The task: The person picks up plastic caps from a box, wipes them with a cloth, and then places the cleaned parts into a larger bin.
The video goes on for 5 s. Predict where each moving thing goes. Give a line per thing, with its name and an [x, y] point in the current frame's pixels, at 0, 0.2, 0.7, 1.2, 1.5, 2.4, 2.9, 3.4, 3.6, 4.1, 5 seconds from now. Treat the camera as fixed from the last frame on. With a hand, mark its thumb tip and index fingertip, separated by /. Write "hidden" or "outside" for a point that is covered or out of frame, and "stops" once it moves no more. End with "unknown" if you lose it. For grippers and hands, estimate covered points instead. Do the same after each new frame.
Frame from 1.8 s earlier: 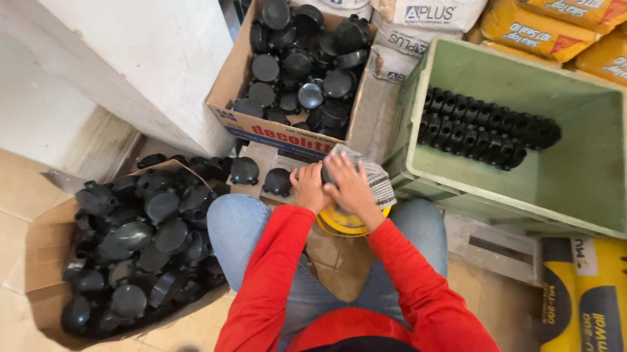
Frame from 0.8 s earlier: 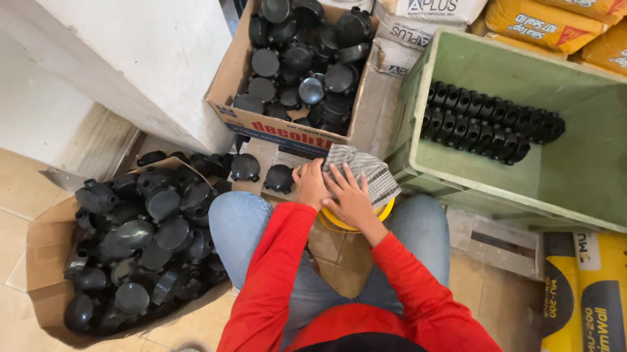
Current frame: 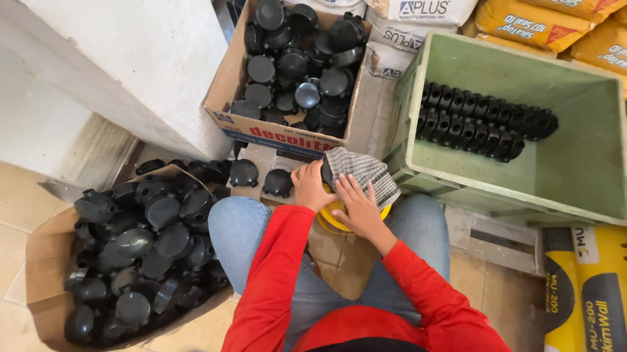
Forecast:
black round plastic cap: [331, 171] [336, 170] [332, 175] [330, 175] [330, 173] [335, 169] [336, 170] [339, 167] [341, 166] [337, 167] [353, 173]
left hand: [335, 192]/[322, 162] [340, 194]/[324, 161] [339, 196]/[324, 163] [334, 195]/[322, 162] [337, 195]/[323, 163] [338, 194]/[323, 161] [337, 193]/[321, 160] [327, 185]/[332, 160] [328, 186]/[335, 163] [334, 189]/[320, 153] [331, 181]/[329, 165]
right hand: [330, 212]/[335, 181] [337, 189]/[349, 163] [331, 198]/[338, 171] [323, 198]/[331, 169] [330, 206]/[336, 178] [332, 179]/[339, 152] [328, 196]/[346, 164] [344, 181]/[356, 154] [345, 169]/[354, 154] [344, 186]/[353, 172] [359, 186]/[368, 165]

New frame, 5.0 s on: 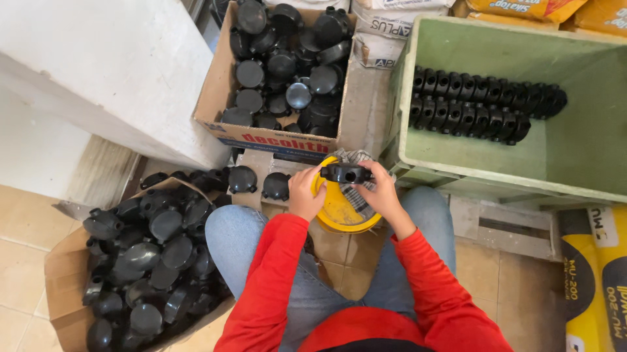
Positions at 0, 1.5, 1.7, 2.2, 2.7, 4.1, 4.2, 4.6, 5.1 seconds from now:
black round plastic cap: [346, 173] [528, 136] [527, 134] [529, 137] [531, 129] stops
black round plastic cap: [250, 73] hidden hidden hidden hidden [256, 87] [256, 86] [270, 82] [324, 161]
left hand: [325, 183]/[321, 167] [508, 147]/[520, 124] [507, 146]/[521, 123] [508, 149]/[518, 123] [499, 139]/[508, 111] [262, 100]/[242, 73] [262, 98]/[243, 73] [274, 100]/[249, 61] [337, 189]/[303, 145]
right hand: [353, 185]/[359, 164] [522, 147]/[540, 127] [524, 147]/[539, 124] [531, 151]/[550, 126] [532, 141]/[562, 108] [267, 102]/[252, 73] [268, 99]/[256, 72] [283, 100]/[272, 60] [340, 181]/[337, 142]

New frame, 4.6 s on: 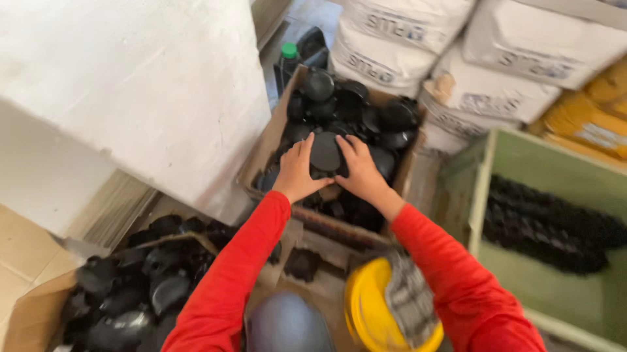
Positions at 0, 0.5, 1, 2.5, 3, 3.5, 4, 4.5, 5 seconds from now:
black round plastic cap: [326, 154] [381, 277] [372, 290] [377, 287] [377, 287] [377, 288] [379, 282] [377, 272] [373, 284]
gray checkered cloth: [409, 296] [409, 296] [418, 290] [412, 287] [407, 284] [411, 291] [411, 282] [417, 285] [417, 287]
left hand: [332, 180]/[312, 132] [391, 313]/[360, 249] [372, 322]/[359, 267] [381, 316]/[368, 266] [380, 316]/[365, 260] [380, 316]/[360, 256] [382, 314]/[362, 256] [377, 286]/[361, 264] [375, 290]/[369, 272]
right hand: [338, 179]/[338, 136] [397, 303]/[407, 260] [386, 269]/[404, 256] [382, 321]/[379, 293] [380, 324]/[376, 299] [389, 323]/[394, 292] [395, 281]/[396, 264] [417, 280]/[413, 268] [376, 296]/[384, 269]

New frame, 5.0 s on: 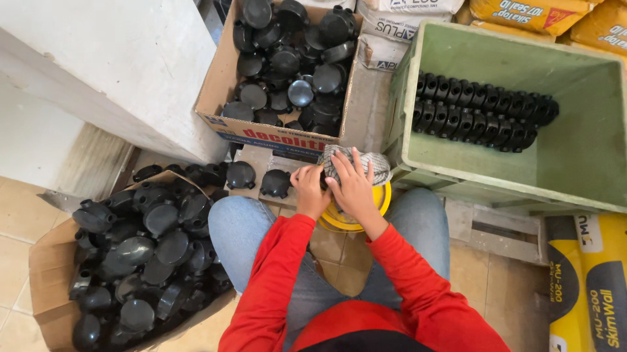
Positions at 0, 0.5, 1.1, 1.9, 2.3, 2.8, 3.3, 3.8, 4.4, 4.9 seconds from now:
gray checkered cloth: [360, 166] [358, 170] [359, 171] [361, 174] [361, 169] [362, 169] [359, 172] [361, 175] [367, 173] [368, 176]
left hand: [331, 182]/[323, 167] [333, 187]/[328, 170] [341, 204]/[337, 178] [336, 200]/[325, 167] [334, 188]/[325, 166] [331, 193]/[323, 170] [328, 190]/[322, 172] [337, 193]/[323, 170] [341, 194]/[325, 168] [340, 183]/[327, 161]
right hand: [326, 179]/[331, 157] [334, 175]/[335, 157] [350, 192]/[347, 174] [351, 199]/[355, 174] [333, 181]/[342, 155] [325, 192]/[324, 173] [325, 201]/[324, 175] [347, 204]/[340, 185] [352, 183]/[354, 165] [347, 183]/[352, 161]

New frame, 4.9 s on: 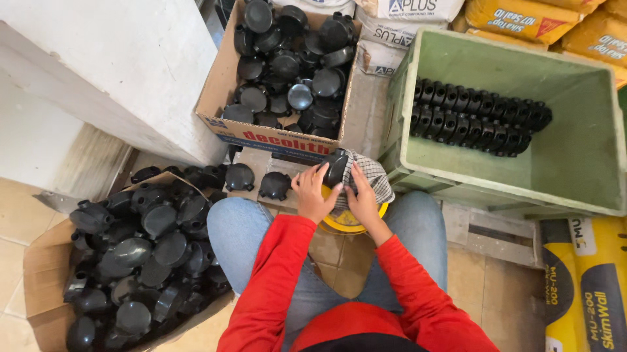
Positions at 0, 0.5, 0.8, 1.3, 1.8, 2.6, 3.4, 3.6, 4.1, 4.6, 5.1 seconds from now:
black round plastic cap: [335, 169] [339, 168] [336, 176] [335, 175] [335, 166] [344, 170] [348, 179] [351, 179] [468, 159] [559, 140] [525, 146]
left hand: [340, 185]/[327, 164] [339, 182]/[329, 166] [335, 184]/[329, 167] [337, 184]/[330, 168] [332, 182]/[323, 164] [338, 188]/[335, 174] [330, 181]/[325, 169] [344, 185]/[335, 170] [464, 171]/[461, 140] [523, 153]/[531, 133] [503, 157]/[519, 141]
right hand: [346, 186]/[351, 165] [364, 180]/[363, 172] [333, 184]/[338, 162] [344, 181]/[334, 165] [366, 186]/[363, 177] [354, 185]/[376, 167] [364, 186]/[366, 165] [367, 187]/[368, 166] [475, 184]/[493, 149] [549, 156]/[566, 141] [520, 159]/[532, 147]

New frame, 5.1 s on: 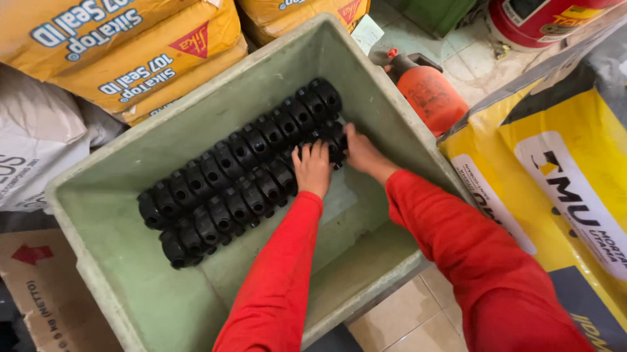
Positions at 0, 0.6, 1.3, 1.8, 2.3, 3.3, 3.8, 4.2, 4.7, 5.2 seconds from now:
black round plastic cap: [338, 136] [337, 136] [328, 154] stops
left hand: [330, 166]/[326, 144] [330, 168]/[317, 141] [274, 200]/[245, 176] outside outside outside outside outside outside outside
right hand: [345, 155]/[345, 133] [342, 153]/[346, 122] [316, 152]/[335, 119] outside outside outside outside outside outside outside

